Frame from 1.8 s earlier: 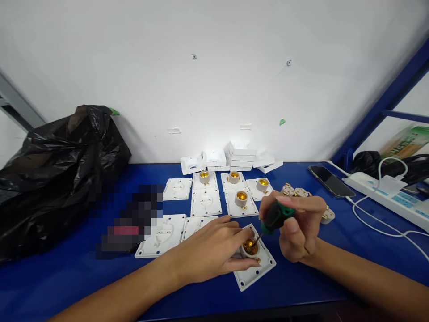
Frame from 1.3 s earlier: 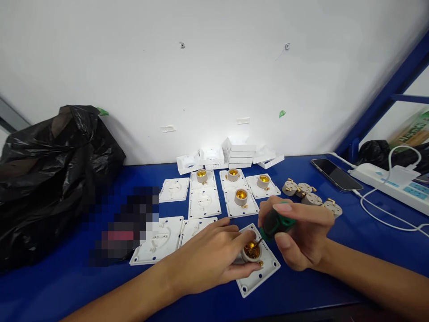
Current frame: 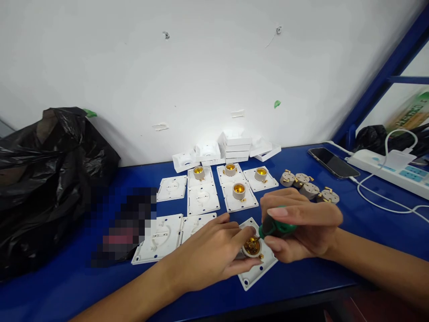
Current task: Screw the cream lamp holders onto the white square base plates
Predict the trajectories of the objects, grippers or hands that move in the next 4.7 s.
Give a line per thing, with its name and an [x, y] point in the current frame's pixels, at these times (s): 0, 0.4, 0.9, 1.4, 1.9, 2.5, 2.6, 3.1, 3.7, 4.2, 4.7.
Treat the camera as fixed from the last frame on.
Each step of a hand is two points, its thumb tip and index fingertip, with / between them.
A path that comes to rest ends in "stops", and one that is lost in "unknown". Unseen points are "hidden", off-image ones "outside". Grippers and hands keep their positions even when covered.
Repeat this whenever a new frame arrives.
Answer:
green and black screwdriver: [275, 225] [264, 212] [270, 226] [270, 233] [278, 233] [273, 230] [272, 225] [274, 229] [273, 230] [266, 229] [269, 231]
left hand: [259, 262]/[246, 256] [261, 262]/[251, 248] [261, 257]/[249, 252] [261, 260]/[255, 245] [259, 257]/[250, 250] [260, 261]/[256, 248] [260, 262]/[255, 247] [261, 260]/[255, 246] [259, 261]/[251, 251] [260, 262]/[254, 249] [261, 261]/[255, 247]
right hand: [263, 240]/[266, 208] [267, 233]/[247, 203] [257, 238]/[252, 216] [278, 261]/[255, 231] [257, 238]/[250, 219] [285, 252]/[251, 227] [279, 248]/[252, 219] [279, 250]/[253, 225] [274, 250]/[255, 225] [274, 245]/[246, 220] [273, 251]/[244, 223]

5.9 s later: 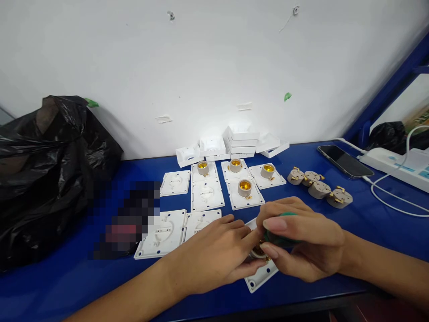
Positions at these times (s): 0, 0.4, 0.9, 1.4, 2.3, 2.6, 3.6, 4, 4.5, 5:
green and black screwdriver: [282, 233] [280, 232] [275, 228] [273, 227] [272, 228] [271, 227] [279, 224] [277, 224] [274, 228] [290, 227]
left hand: [266, 263]/[259, 256] [266, 262]/[257, 254] [266, 263]/[251, 261] [266, 263]/[247, 268] [267, 264]/[252, 260] [266, 264]/[248, 264] [260, 263]/[257, 254] [261, 267]/[251, 261] [265, 262]/[254, 255] [266, 260]/[256, 246]
right hand: [270, 243]/[256, 222] [266, 243]/[253, 222] [260, 244]/[257, 210] [262, 242]/[249, 216] [263, 243]/[248, 216] [261, 245]/[246, 214] [257, 236]/[252, 240] [257, 238]/[245, 239] [261, 245]/[255, 218] [292, 251]/[267, 220]

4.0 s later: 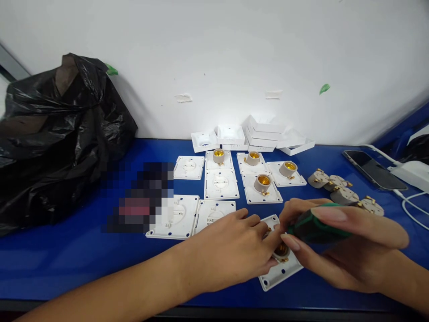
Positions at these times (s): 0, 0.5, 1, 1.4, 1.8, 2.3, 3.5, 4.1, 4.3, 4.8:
green and black screwdriver: [318, 227] [327, 233] [359, 235] [360, 225] [366, 228] [345, 220] [364, 237] [355, 235] [345, 223] [330, 225]
cream lamp holder: [281, 251] [274, 249] [274, 248] [277, 246] stops
left hand: [275, 266]/[264, 257] [280, 261]/[267, 252] [282, 259]/[270, 243] [288, 257]/[276, 237] [283, 259]/[280, 235] [297, 267]/[270, 238] [290, 258]/[271, 243] [282, 258]/[269, 241] [286, 260]/[274, 238] [286, 261]/[274, 238]
right hand: [286, 237]/[279, 238] [295, 247]/[329, 219] [350, 263]/[343, 224] [341, 251]/[352, 208] [360, 258]/[366, 212] [332, 235]/[338, 197] [339, 260]/[335, 210] [325, 260]/[339, 208] [319, 241]/[337, 200] [331, 238]/[324, 200]

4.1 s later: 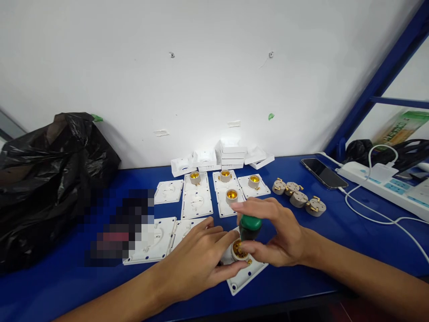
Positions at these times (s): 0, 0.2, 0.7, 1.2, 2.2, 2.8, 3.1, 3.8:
green and black screwdriver: [249, 227] [248, 221] [241, 223] [251, 215] [231, 195] [204, 215] [253, 254] [243, 190]
cream lamp holder: [240, 250] [240, 251] [240, 250] [239, 250] [179, 173] [166, 167] [184, 188] [197, 199]
white square base plate: [243, 263] [243, 263] [243, 262] [243, 261] [186, 180] [175, 172] [190, 195] [199, 205]
white square base plate: [196, 204] [196, 204] [196, 204] [196, 204] [196, 204] [192, 199] [226, 232] [240, 240]
left hand: [245, 263]/[237, 250] [247, 264]/[239, 246] [247, 265]/[240, 246] [245, 265]/[239, 245] [185, 173]/[183, 176] [171, 165]/[170, 169] [189, 188]/[186, 188] [200, 204]/[205, 194]
right hand: [241, 249]/[231, 211] [241, 237]/[234, 206] [250, 233]/[229, 207] [250, 224]/[249, 195] [222, 195]/[223, 195] [217, 209]/[205, 209] [255, 242]/[241, 249] [236, 190]/[235, 188]

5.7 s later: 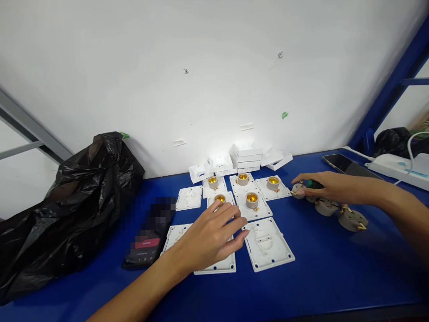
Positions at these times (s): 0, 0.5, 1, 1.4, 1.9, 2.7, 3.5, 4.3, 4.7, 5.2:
green and black screwdriver: [312, 184] [322, 188] [318, 190] [324, 190] [310, 190] [312, 182] [313, 186] [305, 194] [297, 197] [307, 212]
cream lamp holder: [299, 191] [304, 194] [298, 200] [298, 199] [298, 199] [301, 188] [296, 193] [295, 199] [285, 197] [294, 217]
left hand: [247, 231]/[247, 228] [248, 231]/[248, 228] [248, 231]/[250, 225] [248, 231]/[250, 226] [248, 230]/[252, 226] [248, 232]/[251, 226] [251, 233]/[253, 229] [252, 234]/[254, 230] stops
right hand: [296, 187]/[292, 187] [302, 192]/[302, 199] [300, 194]/[293, 196] [308, 199]/[311, 205] [294, 203]/[294, 197] [297, 188]/[299, 188] [292, 195]/[291, 194] [287, 200]/[298, 201] [280, 204]/[287, 202] [291, 222]/[299, 223]

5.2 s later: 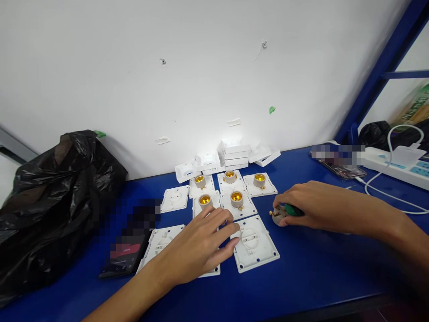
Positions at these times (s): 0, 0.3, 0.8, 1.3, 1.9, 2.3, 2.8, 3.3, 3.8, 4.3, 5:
green and black screwdriver: [292, 210] [293, 199] [277, 214] [251, 227] [284, 183] [283, 188] [283, 190] [280, 193] [279, 188] [279, 191] [270, 193]
cream lamp holder: [280, 216] [275, 203] [259, 217] [234, 226] [230, 242] [232, 249] [229, 246] [228, 244] stops
left hand: [235, 237]/[239, 235] [240, 246]/[244, 239] [248, 260]/[248, 242] [232, 236]/[231, 215] [228, 256]/[232, 239] [228, 261]/[232, 247] [227, 257]/[233, 243] [227, 254]/[233, 243] [229, 256]/[234, 245] stops
right hand: [276, 221]/[285, 222] [272, 210]/[275, 205] [259, 227]/[260, 219] [228, 244]/[228, 220] [275, 185]/[282, 190] [273, 192]/[287, 197] [274, 194]/[285, 197] [270, 197]/[282, 200] [269, 190]/[268, 190] [268, 192]/[262, 188] [260, 195]/[259, 190]

